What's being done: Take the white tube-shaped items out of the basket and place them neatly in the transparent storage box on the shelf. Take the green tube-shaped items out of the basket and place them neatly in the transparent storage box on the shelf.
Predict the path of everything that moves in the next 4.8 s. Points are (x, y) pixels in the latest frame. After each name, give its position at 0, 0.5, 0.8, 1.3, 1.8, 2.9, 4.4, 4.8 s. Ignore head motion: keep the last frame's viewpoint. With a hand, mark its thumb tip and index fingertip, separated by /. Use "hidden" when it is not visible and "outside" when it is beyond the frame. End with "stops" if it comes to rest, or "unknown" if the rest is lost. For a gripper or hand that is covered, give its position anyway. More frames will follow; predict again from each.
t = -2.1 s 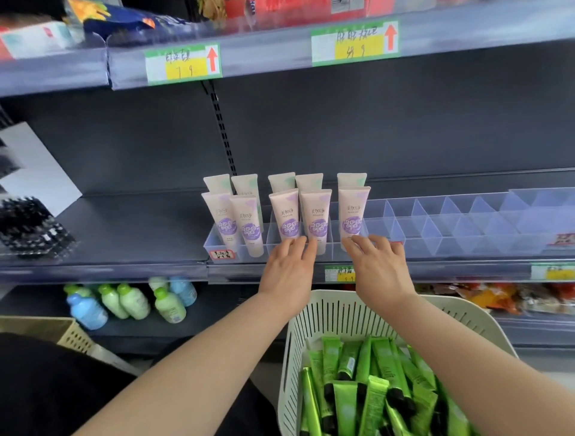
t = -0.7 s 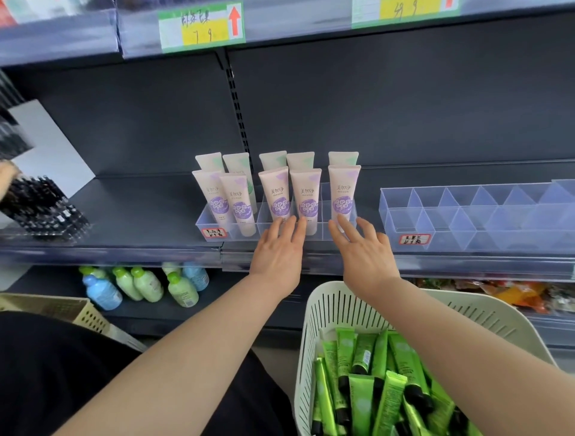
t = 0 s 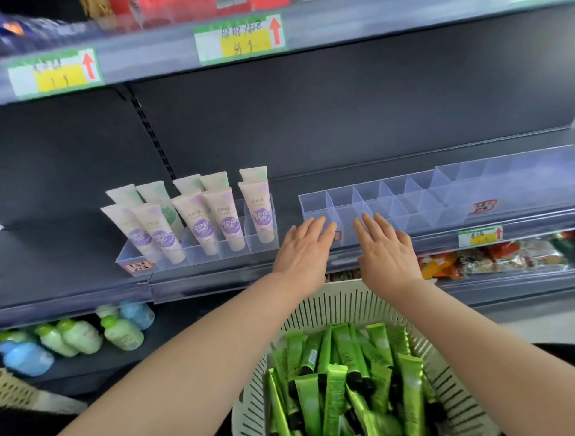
clear divided storage box: (376, 208) (367, 211) (357, 213) stops
green tube with black cap: hidden hidden hidden hidden hidden (297, 347) (391, 159) (403, 160)
green tube with black cap: hidden hidden hidden hidden hidden (362, 347) (438, 167) (441, 154)
left hand: (312, 258)/(331, 216) (298, 260)/(323, 219) (293, 260)/(313, 226) (301, 298)/(319, 280) (314, 341)/(321, 334) (299, 350)/(305, 338) (374, 136)/(380, 132) (402, 135)/(410, 137)
right hand: (364, 254)/(359, 215) (339, 246)/(348, 216) (331, 257)/(335, 230) (345, 288)/(339, 272) (359, 322)/(348, 308) (362, 366)/(369, 352) (455, 144)/(449, 131) (455, 129)/(452, 120)

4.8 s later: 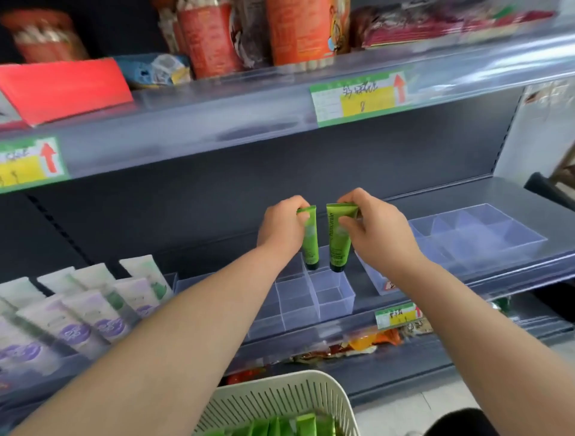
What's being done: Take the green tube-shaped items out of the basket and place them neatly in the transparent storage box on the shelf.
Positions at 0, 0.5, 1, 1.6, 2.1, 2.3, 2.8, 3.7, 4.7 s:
green tube with black cap: (340, 236) (326, 240) (326, 246) (331, 240) stops
green tube with black cap: hidden hidden hidden hidden hidden hidden hidden outside (244, 331)
green tube with black cap: hidden hidden hidden hidden hidden outside outside outside (307, 344)
left hand: (302, 212)/(310, 215) (289, 221)/(292, 211) (285, 244)/(294, 225) (236, 375)/(246, 357) outside/(225, 435) outside outside outside/(253, 435) (240, 305)/(235, 304)
right hand: (345, 215)/(341, 204) (328, 216)/(321, 208) (332, 230)/(320, 213) (307, 385)/(284, 361) outside/(271, 432) outside/(274, 423) outside/(270, 417) (284, 423)/(277, 400) (309, 318)/(299, 299)

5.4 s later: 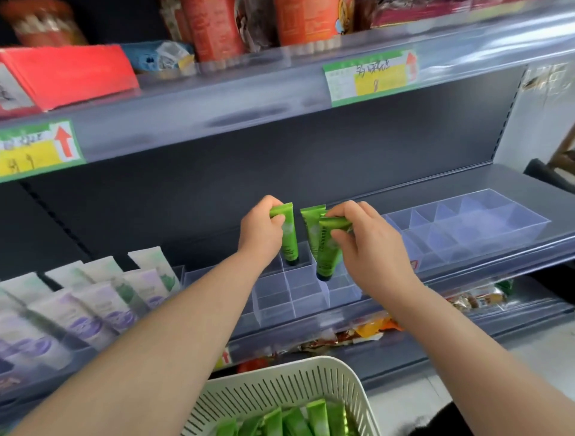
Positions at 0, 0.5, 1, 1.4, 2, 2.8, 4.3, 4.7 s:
green tube with black cap: (330, 249) (299, 230) (298, 245) stops
green tube with black cap: hidden hidden hidden hidden hidden hidden (234, 366) (235, 249)
green tube with black cap: hidden hidden hidden hidden hidden outside (294, 348) (287, 260)
left hand: (275, 215)/(283, 212) (263, 233)/(260, 209) (242, 270)/(269, 252) (224, 343)/(254, 328) outside/(238, 434) outside (229, 346)/(223, 336) (219, 234)/(219, 222)
right hand: (337, 227)/(329, 215) (303, 211)/(296, 200) (306, 230)/(290, 213) (295, 326)/(274, 309) outside (282, 429)/(277, 424) (292, 339)/(279, 328) (290, 237)/(276, 225)

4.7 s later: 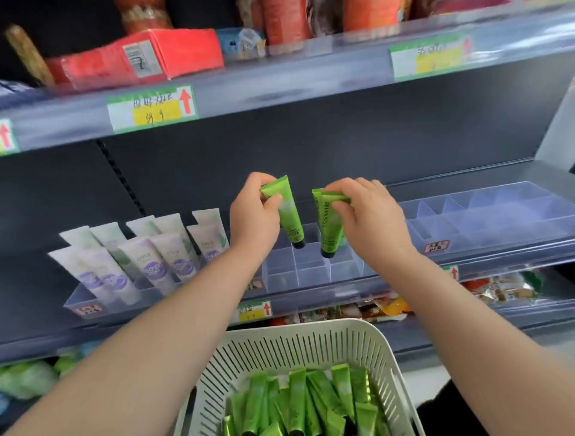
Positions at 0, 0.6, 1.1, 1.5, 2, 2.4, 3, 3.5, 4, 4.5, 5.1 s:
green tube with black cap: (287, 211) (299, 218) stops
green tube with black cap: (332, 225) (333, 218) (301, 219) (301, 223) (302, 230) stops
green tube with black cap: hidden hidden hidden hidden (295, 406) (295, 406) (295, 406) (298, 407) (302, 401) (278, 336) (261, 215)
green tube with black cap: hidden hidden hidden hidden hidden (319, 389) (316, 393) (328, 364) (327, 370) (319, 308) (315, 233)
left hand: (275, 197)/(279, 185) (288, 205)/(296, 196) (268, 231)/(275, 224) (263, 243)/(272, 235) (266, 335)/(274, 325) (268, 385)/(272, 374) (274, 387)/(279, 377) (300, 393)/(285, 371) (310, 381)/(303, 365) (275, 310)/(272, 305) (247, 198)/(253, 191)
right hand: (341, 199)/(328, 189) (339, 194)/(331, 187) (304, 198)/(294, 190) (308, 210)/(296, 193) (314, 335)/(297, 320) (341, 391)/(326, 382) (325, 411)/(328, 391) (323, 368)/(335, 369) (319, 352)/(317, 349) (311, 283)/(313, 279) (309, 203)/(308, 201)

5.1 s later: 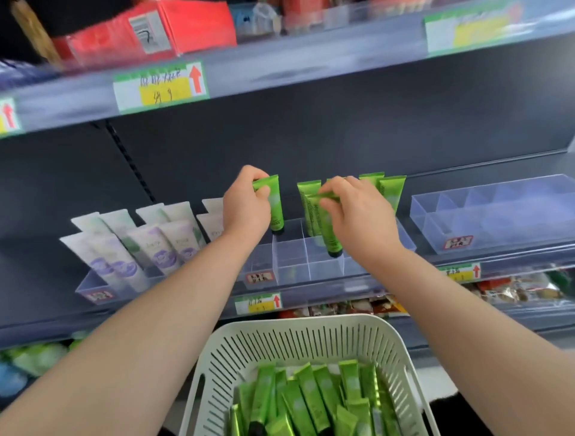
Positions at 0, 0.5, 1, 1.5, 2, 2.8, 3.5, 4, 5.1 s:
green tube with black cap: (272, 204) (283, 213) (277, 213) stops
green tube with black cap: (330, 225) (324, 220) (283, 208) (290, 220) stops
green tube with black cap: hidden hidden hidden hidden outside outside outside (296, 433) (254, 206)
green tube with black cap: hidden hidden hidden hidden outside outside (335, 435) outside (304, 226)
left hand: (259, 187)/(265, 179) (267, 193)/(274, 185) (253, 228)/(261, 214) (257, 232)/(265, 217) (267, 299)/(280, 289) (272, 398)/(284, 386) (291, 416)/(277, 426) (293, 412)/(293, 408) (243, 180)/(250, 174)
right hand: (324, 193)/(323, 190) (325, 188)/(323, 188) (278, 178)/(276, 176) (291, 194)/(284, 185) (311, 298)/(303, 289) (332, 433)/(324, 423) (332, 405)/(336, 401) (334, 414)/(329, 411) (307, 186)/(296, 187)

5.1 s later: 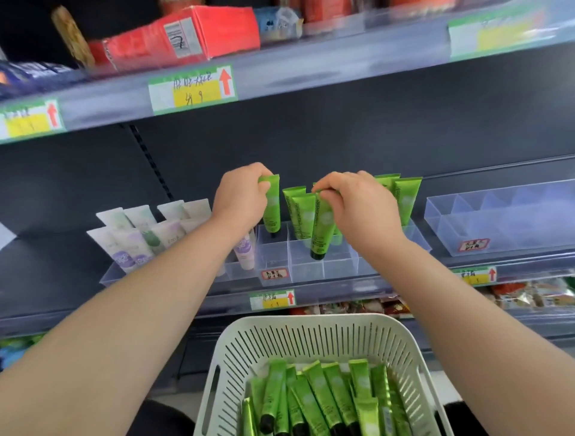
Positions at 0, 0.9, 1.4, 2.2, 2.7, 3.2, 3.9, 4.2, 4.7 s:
green tube with black cap: (271, 205) (259, 218) stops
green tube with black cap: (323, 225) (270, 207) (271, 224) stops
green tube with black cap: hidden hidden hidden (312, 416) (312, 416) (312, 416) (312, 416) (319, 430) (321, 399)
green tube with black cap: (368, 418) (368, 418) (368, 418) (368, 418) (368, 418) (349, 416) (358, 369) (355, 370) (359, 379)
left hand: (262, 179)/(269, 174) (237, 213)/(250, 205) (232, 237)/(248, 224) (280, 333)/(294, 321) (288, 394)/(304, 378) (283, 394)/(298, 379) (304, 399)/(301, 380) (315, 420)/(299, 377) (316, 369)/(317, 365)
right hand: (325, 186)/(315, 186) (272, 170)/(263, 172) (271, 198)/(259, 196) (339, 330)/(325, 321) (371, 412)/(367, 392) (350, 396)/(342, 385) (353, 360)/(346, 355) (349, 363)/(342, 358) (358, 346)/(347, 339)

